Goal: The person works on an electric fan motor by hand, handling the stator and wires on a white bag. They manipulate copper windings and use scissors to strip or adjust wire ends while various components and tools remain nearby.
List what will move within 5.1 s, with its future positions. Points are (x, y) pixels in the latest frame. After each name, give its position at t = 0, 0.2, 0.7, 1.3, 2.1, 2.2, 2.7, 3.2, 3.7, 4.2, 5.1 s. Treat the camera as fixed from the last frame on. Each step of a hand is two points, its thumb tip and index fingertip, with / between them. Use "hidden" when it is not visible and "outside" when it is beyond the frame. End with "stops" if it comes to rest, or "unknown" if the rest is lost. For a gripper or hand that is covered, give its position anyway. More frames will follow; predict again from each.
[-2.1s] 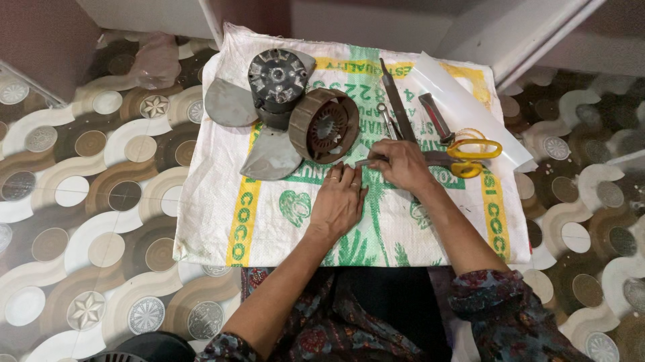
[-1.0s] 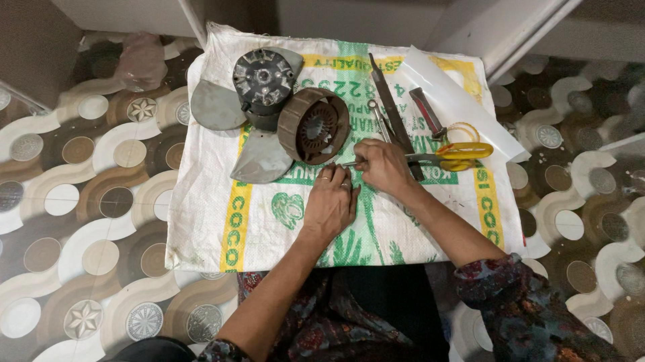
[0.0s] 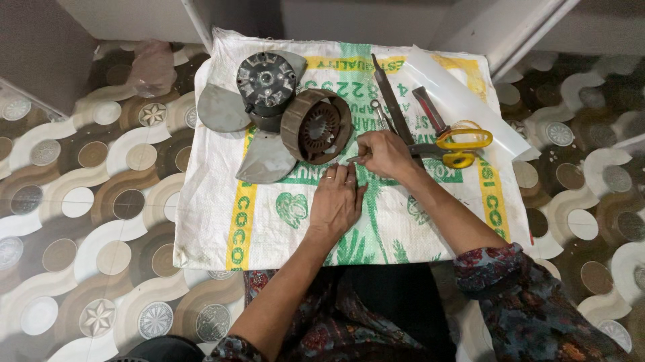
left hand: (364, 186)/(350, 165) (366, 186)/(349, 175) (365, 190)/(347, 180) (367, 189)/(348, 176) (366, 191)/(347, 173) (366, 190)/(346, 171) (368, 195)/(348, 176) (370, 195)/(347, 175) (370, 194)/(347, 173) (348, 187)/(342, 178) (340, 161)/(345, 164)
right hand: (369, 159)/(367, 159) (365, 159)/(368, 157) (365, 159)/(364, 153) (372, 159)/(373, 157) (366, 162)/(367, 160) (365, 163)/(369, 162) (365, 161)/(369, 157) (367, 157)/(364, 157) (365, 161)/(363, 155) (352, 159)/(359, 152) (351, 165)/(351, 160)

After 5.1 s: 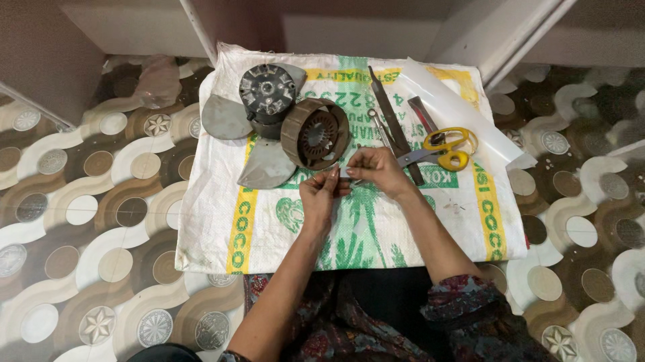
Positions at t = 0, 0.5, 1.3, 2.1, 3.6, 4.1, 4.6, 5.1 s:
left hand: (338, 171)/(343, 174) (344, 179)/(345, 180) (348, 181)/(347, 184) (346, 181)/(346, 182) (342, 169)/(339, 171) (350, 173)/(343, 172) (343, 164)/(347, 169) (345, 173)/(344, 174)

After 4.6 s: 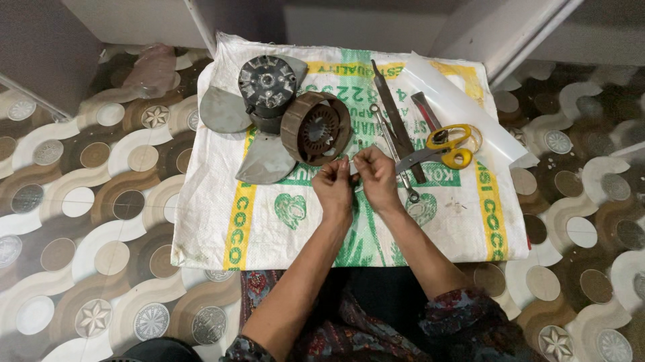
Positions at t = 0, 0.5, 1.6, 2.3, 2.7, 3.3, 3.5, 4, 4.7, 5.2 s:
yellow-handled scissors: (423, 154) (423, 154) (423, 154) (423, 154) (429, 154) (446, 163) (443, 160) stops
left hand: (347, 158)/(351, 163) (348, 168)/(348, 168) (357, 157)/(353, 162) (361, 174)/(356, 174) (353, 180)/(351, 161) (351, 198)/(351, 170) (352, 197)/(351, 168) (353, 199)/(353, 174) (357, 191)/(358, 171) (362, 187)/(357, 173)
right hand: (354, 159)/(353, 162) (359, 174)/(358, 173) (363, 167)/(364, 163) (377, 176)/(380, 168) (379, 191)/(378, 176) (389, 159)/(381, 163) (373, 161)/(378, 159) (370, 168)/(375, 163) stops

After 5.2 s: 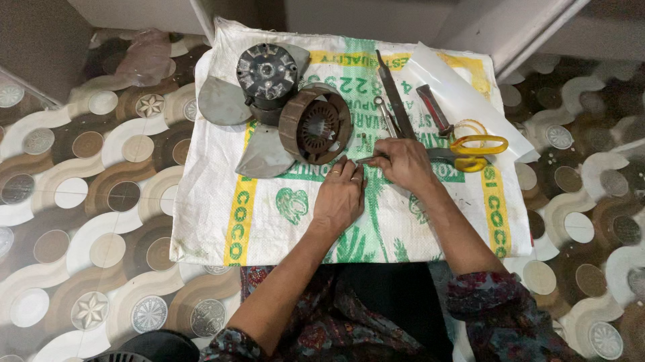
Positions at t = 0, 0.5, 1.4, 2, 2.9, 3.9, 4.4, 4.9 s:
yellow-handled scissors: (445, 155) (443, 158) (442, 160) (439, 166) (441, 168) (439, 172) (449, 165) (429, 156)
left hand: (363, 182)/(358, 168) (363, 182)/(354, 173) (360, 192)/(352, 190) (364, 188)/(355, 175) (347, 186)/(356, 153) (351, 186)/(352, 158) (348, 190)/(352, 166) (346, 183)/(350, 174)
right hand: (371, 160)/(379, 154) (381, 155)/(380, 164) (375, 154)/(375, 160) (373, 159)/(379, 161) (369, 162)/(371, 157) (379, 167)/(374, 169) (382, 158)/(384, 160) (359, 185)/(355, 170)

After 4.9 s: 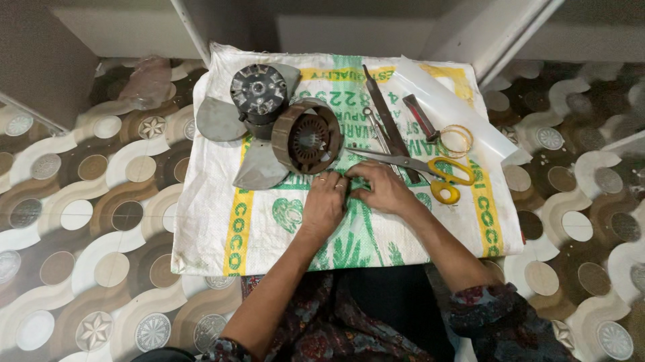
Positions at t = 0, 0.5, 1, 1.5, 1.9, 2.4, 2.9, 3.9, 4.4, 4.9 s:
small white insulation paper strip: hidden (349, 180) (347, 180) (348, 183) (348, 186) (347, 189) (351, 157) (343, 162) (347, 164) (344, 149)
left hand: (341, 194)/(345, 185) (345, 178)/(345, 177) (342, 177)/(343, 181) (343, 180)/(343, 184) (346, 189)/(345, 187) (343, 190)/(342, 186) (348, 160)/(350, 156) (333, 161)/(337, 156) (338, 167)/(339, 162) (306, 124)/(304, 120)
right hand: (354, 195)/(350, 180) (354, 177)/(351, 168) (352, 188)/(347, 172) (352, 194)/(350, 181) (356, 191)/(354, 187) (357, 193)/(354, 193) (357, 165)/(357, 163) (349, 169)/(344, 166) (355, 168)/(351, 163) (349, 152)/(349, 152)

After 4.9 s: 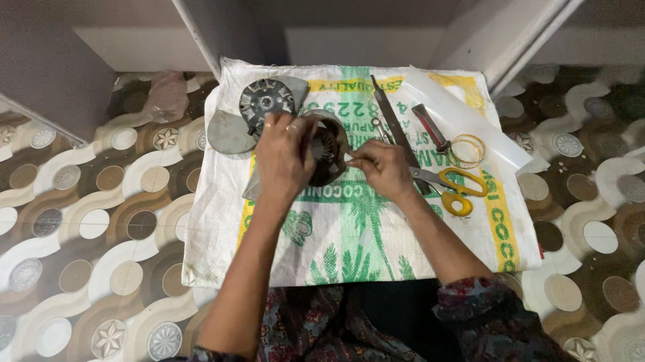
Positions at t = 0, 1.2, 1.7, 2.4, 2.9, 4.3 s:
small white insulation paper strip: (348, 157) (332, 159) stops
left hand: (308, 133)/(307, 129) (330, 114)/(328, 125) (334, 114)/(328, 119) (339, 118)/(330, 123) (344, 119)/(339, 119) (344, 119)/(339, 121)
right hand: (352, 160)/(352, 159) (346, 158)/(341, 154) (348, 162)/(342, 159) (344, 160)/(344, 159) (345, 164)/(344, 159) (356, 166)/(351, 161)

